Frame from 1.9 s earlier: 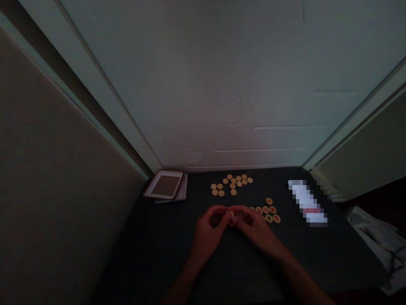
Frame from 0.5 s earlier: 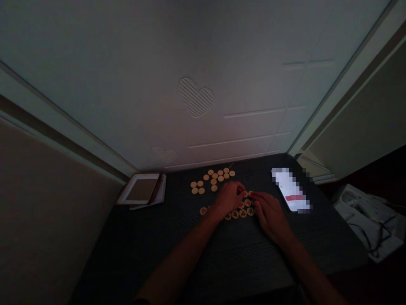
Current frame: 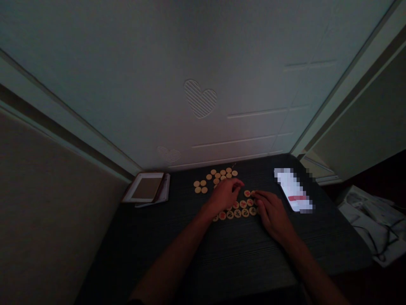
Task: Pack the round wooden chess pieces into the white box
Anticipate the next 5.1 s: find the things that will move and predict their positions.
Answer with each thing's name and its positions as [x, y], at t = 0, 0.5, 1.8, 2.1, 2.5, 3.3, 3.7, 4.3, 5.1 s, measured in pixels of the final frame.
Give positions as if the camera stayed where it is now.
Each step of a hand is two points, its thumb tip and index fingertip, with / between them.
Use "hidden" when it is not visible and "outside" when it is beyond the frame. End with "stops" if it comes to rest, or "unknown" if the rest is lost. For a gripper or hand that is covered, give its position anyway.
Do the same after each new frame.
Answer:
round wooden chess piece: [217, 188] [217, 188] [227, 211] [226, 209] [234, 198] [239, 196] stops
round wooden chess piece: [204, 190] [204, 190] [204, 190] [204, 190] [204, 190] [204, 190] [204, 190] [204, 191] [220, 204]
left hand: [239, 188]/[245, 186] [215, 192]/[215, 186] [223, 210]/[227, 208] [222, 210]/[226, 202] [221, 213]/[225, 204] [212, 212]/[216, 208] [205, 202]/[209, 198] [207, 195]/[211, 196] [221, 205]/[221, 202]
right hand: [258, 204]/[251, 195] [258, 205]/[251, 194] [228, 217]/[223, 210] [230, 213]/[224, 205] [235, 199]/[233, 198] [239, 194]/[238, 195] [239, 194]/[238, 196] [249, 202]/[245, 199] [225, 213]/[219, 203]

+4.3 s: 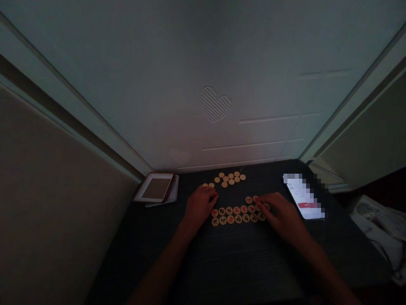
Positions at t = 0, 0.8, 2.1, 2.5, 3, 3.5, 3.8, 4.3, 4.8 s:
round wooden chess piece: [213, 193] [231, 207] [234, 216] [234, 200] [242, 201] stops
left hand: [216, 198]/[220, 198] [233, 207]/[232, 205] [237, 219]/[239, 210] [236, 198]/[234, 196] [243, 199]/[243, 198] [245, 198]/[241, 196] [241, 199]/[240, 198] [241, 197]/[239, 195] [208, 198]/[205, 193]
right hand: [260, 206]/[256, 204] [237, 216]/[230, 206] [237, 223]/[231, 211] [255, 210]/[251, 200] [253, 215]/[249, 203] [254, 214]/[249, 203] [255, 214]/[250, 202] [257, 214]/[253, 202] [265, 218]/[262, 206]

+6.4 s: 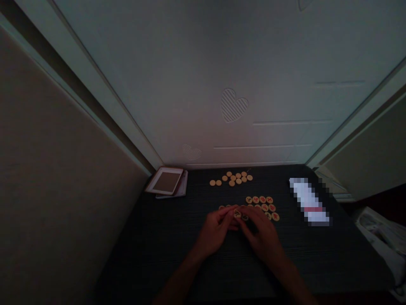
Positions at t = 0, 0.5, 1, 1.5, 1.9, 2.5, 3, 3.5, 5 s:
round wooden chess piece: [237, 213] [230, 207] [235, 197] [242, 200] stops
round wooden chess piece: [213, 182] [213, 182] [213, 182] [213, 182] [213, 182] [213, 183] [209, 191] [235, 243] [238, 244]
left hand: [237, 212]/[241, 208] [230, 209]/[231, 205] [236, 196]/[237, 196] [241, 198]/[241, 196] [243, 199]/[242, 196] [212, 186]/[211, 180] [213, 195]/[211, 189] [238, 248]/[238, 242] [241, 254]/[239, 243]
right hand: [242, 222]/[237, 213] [238, 219]/[232, 211] [256, 233]/[251, 227] [265, 241]/[260, 235] [266, 241]/[260, 235] [267, 240]/[262, 234] [268, 238]/[263, 234] [241, 249]/[235, 241] [243, 246]/[240, 243]

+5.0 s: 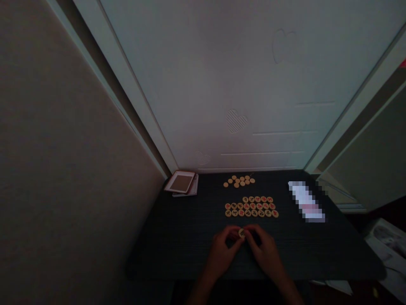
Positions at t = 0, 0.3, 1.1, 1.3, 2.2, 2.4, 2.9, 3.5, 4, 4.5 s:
round wooden chess piece: [242, 233] [242, 232] [241, 233] [241, 233] [236, 196] [237, 196] stops
round wooden chess piece: [226, 185] [226, 185] [226, 185] [226, 185] [226, 185] [226, 185] [226, 185] [226, 184] [242, 227] [244, 227]
left hand: [244, 240]/[242, 232] [243, 237]/[243, 231] [243, 237]/[244, 231] [242, 236]/[243, 231] [238, 194]/[238, 194] [240, 195]/[239, 195] [239, 197]/[239, 197] [228, 186]/[227, 182] [244, 230]/[245, 226] [241, 230]/[244, 225]
right hand: [246, 233]/[243, 233] [246, 232]/[243, 232] [244, 234]/[242, 232] [244, 234]/[241, 232] [249, 229]/[244, 226] [249, 229]/[244, 226] [254, 227]/[249, 224] [257, 226]/[255, 227] [249, 233]/[244, 225] [245, 231]/[244, 228]

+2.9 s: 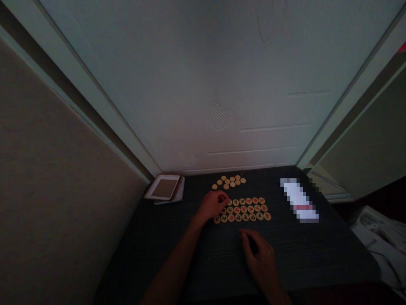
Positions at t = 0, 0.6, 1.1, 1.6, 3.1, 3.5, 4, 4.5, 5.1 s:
round wooden chess piece: [214, 186] [215, 186] [232, 236] [234, 236] [232, 240] [234, 238] [234, 239] [233, 240] [213, 206]
left hand: [229, 200]/[229, 200] [217, 189]/[216, 185] [233, 242]/[235, 237] [231, 241]/[234, 234] [233, 245]/[233, 237] [232, 243]/[234, 238] [233, 244]/[235, 238] [234, 245]/[236, 236] [214, 208]/[215, 205]
right hand: [245, 237]/[240, 232] [249, 234]/[246, 234] [240, 244]/[234, 236] [235, 243]/[234, 238] [236, 241]/[233, 238] [235, 241]/[235, 237] [235, 241]/[235, 237] [239, 239]/[236, 240] [236, 241]/[234, 240]

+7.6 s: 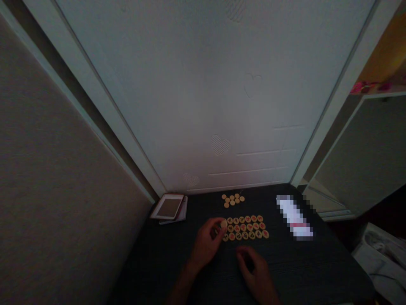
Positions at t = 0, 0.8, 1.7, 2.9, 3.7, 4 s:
round wooden chess piece: [223, 224] [234, 255] [233, 252] [217, 221] stops
left hand: [225, 226]/[224, 219] [232, 257]/[235, 250] [233, 256]/[236, 246] [215, 225]/[219, 220] [212, 225]/[217, 220] [211, 224]/[216, 219]
right hand: [238, 255]/[236, 252] [235, 260]/[235, 254] [237, 257]/[234, 252] [237, 256]/[235, 255] [241, 216]/[239, 213] [239, 199]/[239, 199]

